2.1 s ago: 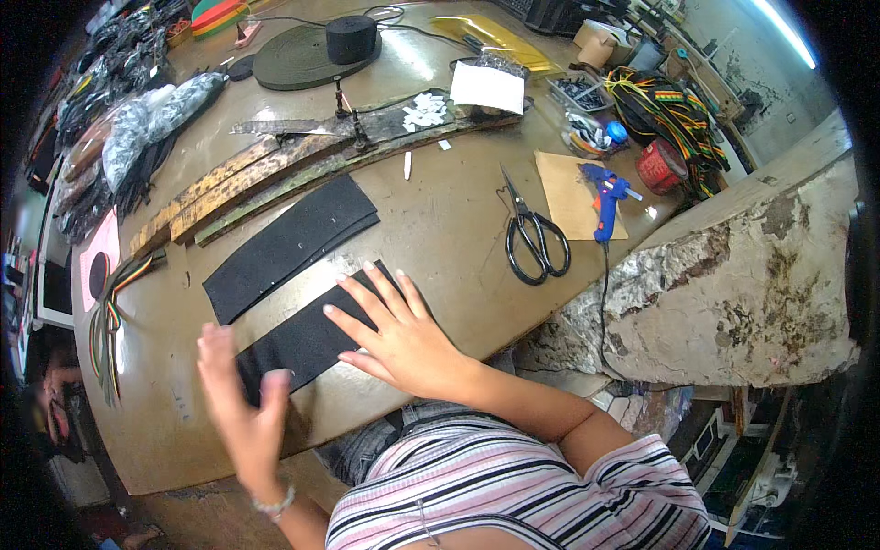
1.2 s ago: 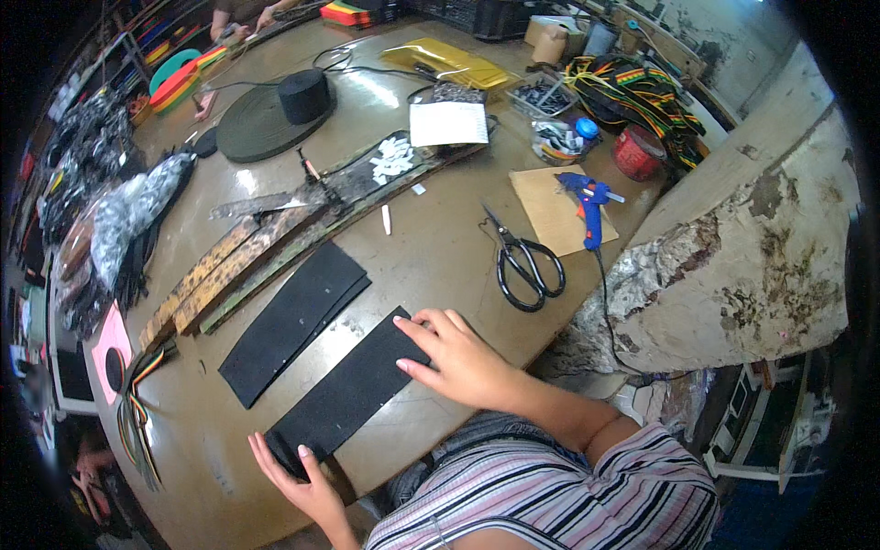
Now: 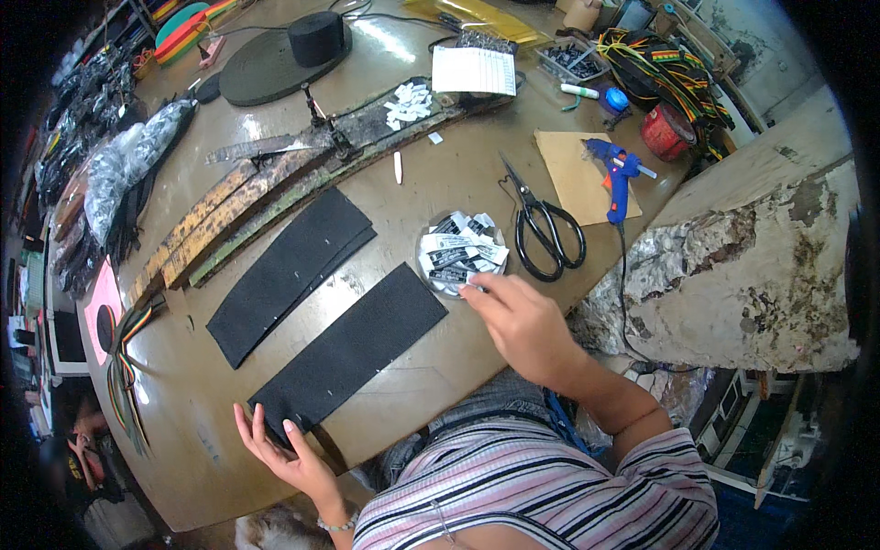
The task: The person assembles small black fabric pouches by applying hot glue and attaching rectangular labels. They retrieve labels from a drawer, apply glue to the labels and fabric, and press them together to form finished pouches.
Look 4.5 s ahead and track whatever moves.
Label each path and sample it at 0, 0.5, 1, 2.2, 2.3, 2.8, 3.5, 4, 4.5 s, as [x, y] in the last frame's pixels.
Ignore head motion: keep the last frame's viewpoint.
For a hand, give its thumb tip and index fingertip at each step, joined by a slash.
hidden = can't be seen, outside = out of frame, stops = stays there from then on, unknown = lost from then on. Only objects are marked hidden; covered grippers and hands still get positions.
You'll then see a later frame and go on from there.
round clear container of labels: [462, 253] [451, 256] [454, 256] [463, 256] [462, 257] [452, 247] [456, 254] [461, 242] [506, 154]
white printed label: hidden hidden hidden hidden hidden hidden hidden [438, 256] [253, 407]
left hand: [282, 424]/[258, 407] [281, 423]/[257, 407] [281, 423]/[259, 407] [473, 308]/[456, 272] [473, 311]/[456, 279] [470, 301]/[445, 254] [466, 303]/[448, 261] [447, 295]/[418, 266] [258, 413]/[257, 391]
right hand: [489, 306]/[474, 287] [485, 293]/[465, 289] [484, 269]/[476, 261] [490, 254]/[476, 240] [488, 238]/[469, 227] [471, 259]/[467, 250] [456, 227]/[453, 221] [462, 265]/[445, 245] [488, 188]/[521, 106]

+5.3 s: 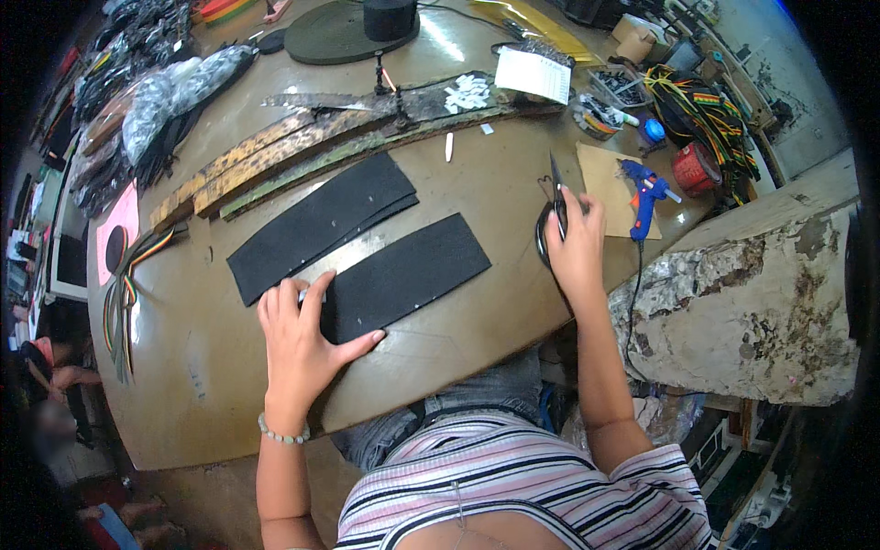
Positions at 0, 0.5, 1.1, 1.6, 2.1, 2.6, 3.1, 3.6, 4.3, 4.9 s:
black fabric strip: [400, 278] [424, 360] [406, 341] [419, 341] stops
blue hot glue gun: [646, 188] [646, 188] [646, 188] [644, 186] [594, 176] [631, 170] [476, 376] [417, 409] [412, 408] [445, 391]
white printed label: [309, 361] [339, 370] [281, 354] [274, 361] [263, 370] [264, 383] [281, 373] hidden hidden [292, 372]
left hand: [368, 337]/[325, 278] [412, 414]/[363, 348] [335, 366]/[308, 333] [329, 369]/[300, 337] [308, 374]/[290, 347] [301, 379]/[295, 362] [328, 374]/[309, 352] unknown
right hand: [547, 214]/[565, 190] [459, 342]/[458, 299] [518, 276]/[528, 247] [657, 207]/[674, 190] [630, 208]/[655, 187] [626, 184]/[643, 160] [482, 397]/[488, 343] [442, 435]/[416, 396] [445, 438]/[417, 395] [480, 412]/[463, 374]

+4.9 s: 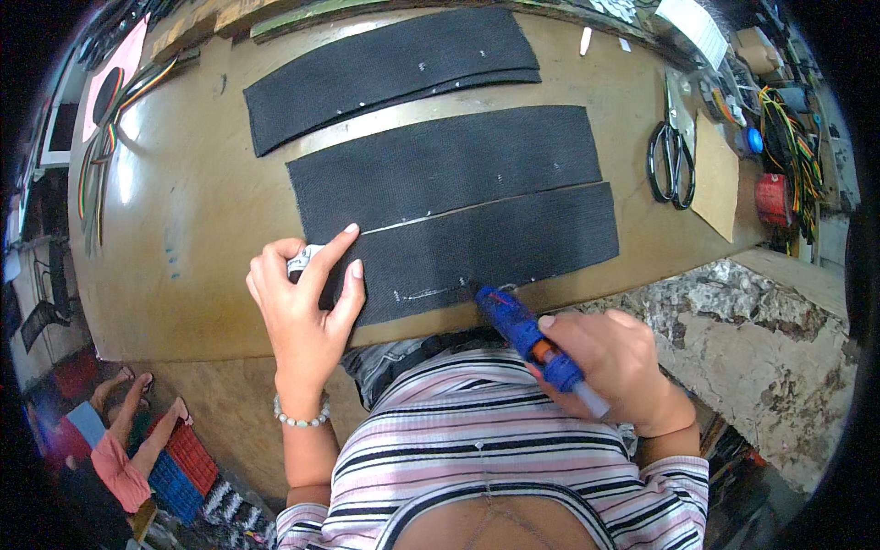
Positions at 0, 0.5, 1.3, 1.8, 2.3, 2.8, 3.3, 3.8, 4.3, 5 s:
blue hot glue gun: [529, 338] [569, 233] [742, 212] stops
white printed label: hidden hidden hidden [417, 297] [393, 335] [386, 364] [367, 318] [426, 377] [428, 337] [426, 291]
white printed label: [304, 257] [299, 261] [294, 265] [382, 258] [350, 298] [313, 273] [274, 282] [270, 296] [363, 358] [370, 312]
left hand: [355, 270]/[348, 233] [348, 273]/[341, 236] [328, 265]/[287, 220] [394, 274]/[380, 194] [355, 282]/[337, 194] [293, 265]/[341, 194] [274, 263]/[290, 196] [239, 281]/[244, 205] [399, 353]/[391, 332] [402, 296]/[384, 306]
right hand: [541, 365]/[551, 320] [556, 264]/[599, 217] [726, 212]/[741, 211] [488, 314]/[488, 262] [429, 358]/[422, 332] [411, 364]/[394, 359] [407, 339]/[396, 297] [391, 369]/[405, 353] [444, 334]/[444, 318] [454, 283]/[478, 286]

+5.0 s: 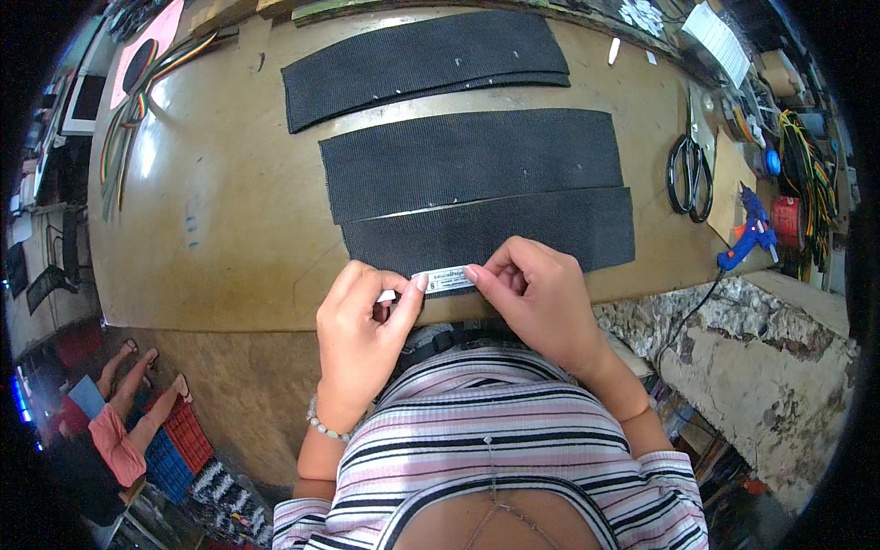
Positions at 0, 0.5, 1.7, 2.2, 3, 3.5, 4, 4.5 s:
black fabric strip: [490, 231] [490, 231] [490, 231] [490, 231] [490, 231] [490, 231] [490, 231] [474, 278]
white printed label: [445, 279] [448, 277] [460, 279] [460, 279] [460, 279] [460, 279] [460, 279] [415, 315]
white printed label: [388, 296] [386, 291] [487, 199] [531, 261] [540, 176] [538, 177] [538, 175] [546, 174]
left hand: [421, 283]/[402, 291] [423, 278]/[399, 283] [438, 285]/[426, 227] [505, 266]/[499, 258] [526, 177]/[496, 182] [520, 172]/[490, 178] [509, 168]/[484, 148] [380, 305]/[298, 235]
right hand: [473, 273]/[497, 279] [479, 267]/[504, 259] [496, 243]/[508, 228] [560, 268]/[541, 224] [570, 171]/[585, 181] [571, 171]/[588, 175] [570, 168]/[588, 162] [583, 269]/[614, 240]

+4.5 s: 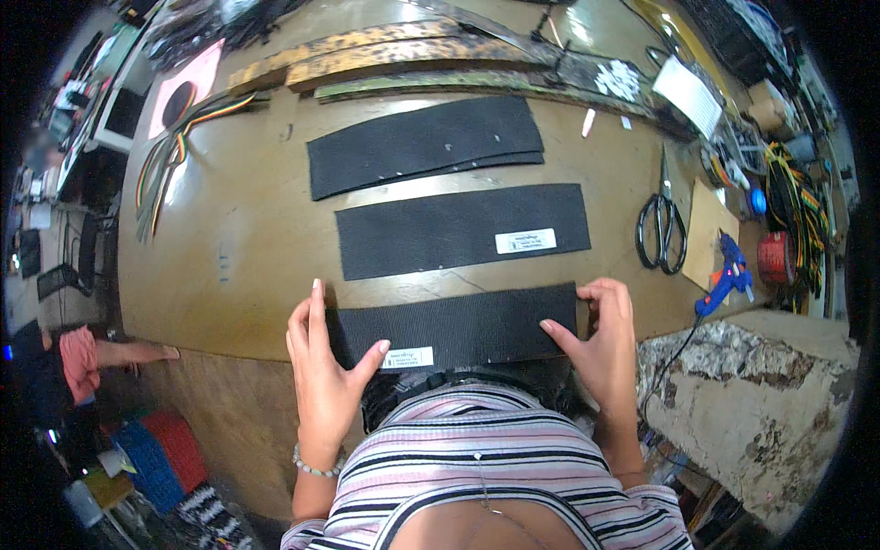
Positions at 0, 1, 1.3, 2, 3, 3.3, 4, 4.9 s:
black fabric strip: [457, 329] [472, 239] [452, 257] [452, 256] [200, 230] [205, 233] [212, 220] [213, 236]
white printed label: [407, 357] [421, 263] [402, 289] hidden [204, 277] [210, 278] [216, 263] [215, 275]
left hand: [379, 348]/[315, 284] [386, 251]/[361, 233] [373, 281]/[354, 243] [361, 288]/[340, 265] [211, 292]/[175, 305] [209, 285]/[175, 295] [201, 283]/[180, 292] [224, 317]/[206, 316]
right hand: [558, 323]/[585, 297] [563, 233]/[591, 206] [571, 262]/[571, 242] [564, 247]/[565, 223] [449, 260]/[440, 238] [468, 258]/[456, 243] [450, 242]/[442, 225] [534, 264]/[522, 263]

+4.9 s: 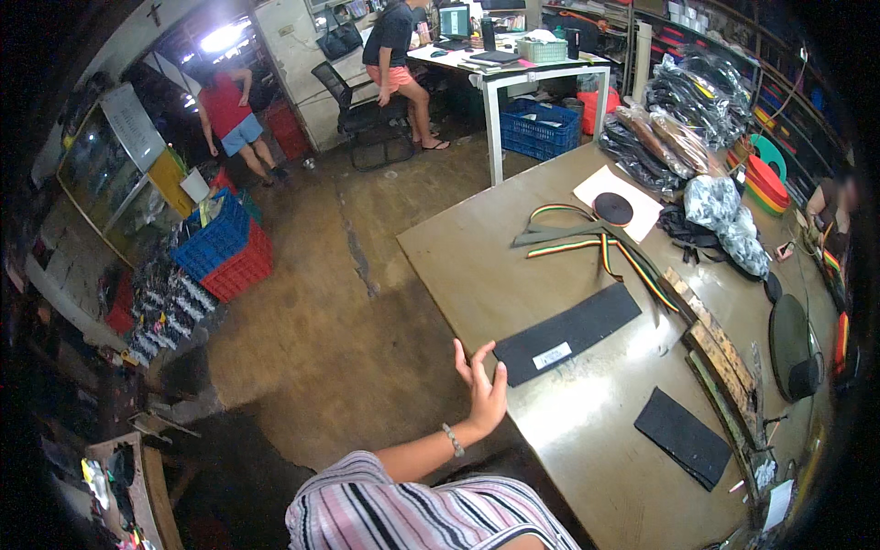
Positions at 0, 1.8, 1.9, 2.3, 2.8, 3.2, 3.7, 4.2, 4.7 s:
left hand: [504, 367]/[490, 346] [512, 505]/[529, 498] [503, 430]/[514, 436] [480, 359]/[506, 363] [414, 409]/[436, 411] [388, 390]/[390, 375] [464, 379]/[475, 366] [473, 429]/[493, 419] [456, 425]/[458, 414]
right hand: [634, 527]/[628, 521] outside outside outside [483, 483]/[489, 472] [475, 454]/[488, 441] [480, 467]/[491, 442] [483, 467]/[491, 443] [494, 451]/[497, 434]

